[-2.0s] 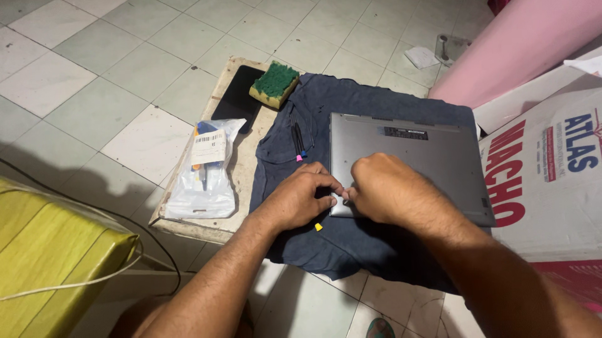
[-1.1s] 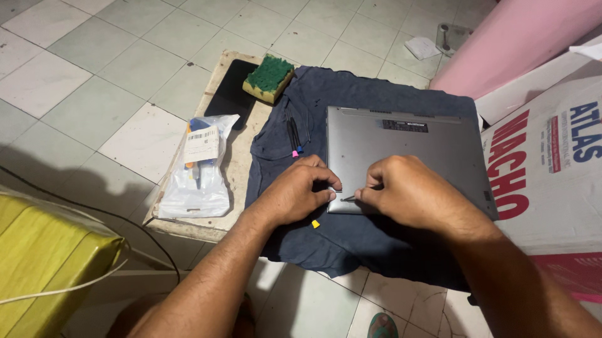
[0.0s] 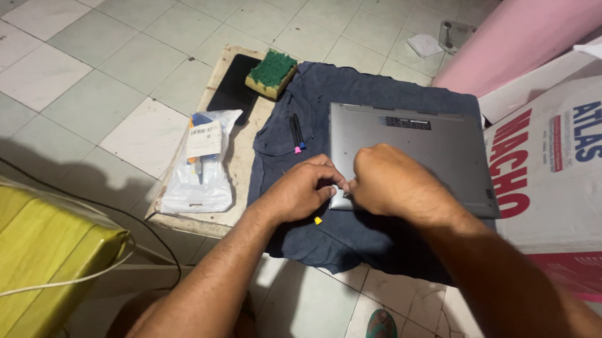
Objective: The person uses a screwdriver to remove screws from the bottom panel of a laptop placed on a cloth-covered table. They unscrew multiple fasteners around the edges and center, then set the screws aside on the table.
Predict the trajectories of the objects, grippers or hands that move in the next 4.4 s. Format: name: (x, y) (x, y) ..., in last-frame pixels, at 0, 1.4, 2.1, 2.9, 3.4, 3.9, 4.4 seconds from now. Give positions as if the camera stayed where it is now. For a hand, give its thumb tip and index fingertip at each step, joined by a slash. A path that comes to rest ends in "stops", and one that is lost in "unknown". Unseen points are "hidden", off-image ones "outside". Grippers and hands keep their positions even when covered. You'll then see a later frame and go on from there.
black precision screwdriver with yellow cap: (315, 217) (315, 217) (304, 197) (355, 191) (380, 187) (363, 190) (351, 190)
slim black screwdriver with silver tip: (348, 193) (317, 155) (291, 164) stops
left hand: (338, 193)/(344, 188) (283, 140)/(286, 134) (275, 141)/(272, 140) (339, 172)/(345, 171) (341, 187)/(346, 181) (332, 188)/(338, 184) (333, 189)/(338, 185)
right hand: (352, 188)/(369, 184) (331, 160)/(335, 157) (299, 204)/(308, 196) (365, 200)/(353, 209) (381, 186)/(388, 187) (362, 184)/(369, 187) (350, 184)/(358, 181)

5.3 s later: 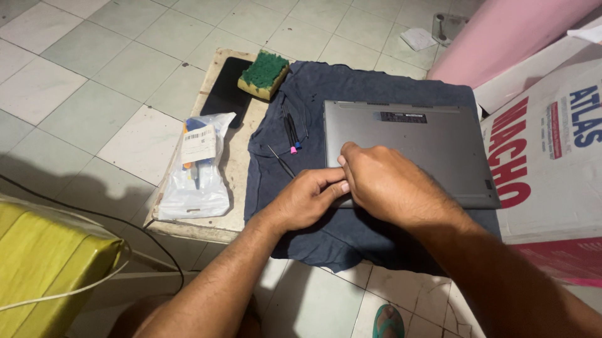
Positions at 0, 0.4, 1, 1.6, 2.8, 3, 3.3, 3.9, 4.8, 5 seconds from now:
left hand: (350, 185)/(358, 182) (346, 190)/(354, 181) (348, 188)/(355, 172) (344, 184)/(351, 192) (352, 185)/(358, 186) (349, 182)/(354, 182) (346, 179)/(356, 180) (349, 182)/(358, 183) (334, 216)/(337, 171) (334, 216)/(337, 171)
right hand: (344, 172)/(352, 163) (338, 177)/(348, 167) (343, 165)/(355, 167) (339, 173)/(346, 164) (346, 171)/(354, 163) (344, 168)/(354, 159) (338, 163)/(347, 158) (339, 177)/(349, 155) (359, 175)/(377, 180) (358, 177)/(376, 181)

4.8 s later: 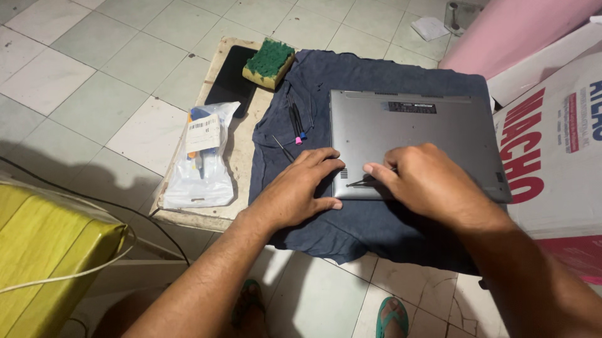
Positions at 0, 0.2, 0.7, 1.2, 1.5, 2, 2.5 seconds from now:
black precision screwdriver with yellow cap: (365, 180) (365, 180) (392, 169) (407, 184) (392, 190) (376, 191) (419, 171)
left hand: (340, 209)/(343, 163) (340, 209)/(343, 163) (340, 207)/(344, 177) (337, 192)/(333, 177) (336, 185)/(332, 169) (342, 186)/(332, 161) (341, 188)/(335, 160)
right hand: (366, 167)/(384, 173) (365, 169)/(383, 174) (384, 171)/(405, 174) (399, 188)/(406, 183) (394, 201)/(396, 191) (373, 199)/(379, 197) (416, 177)/(413, 170)

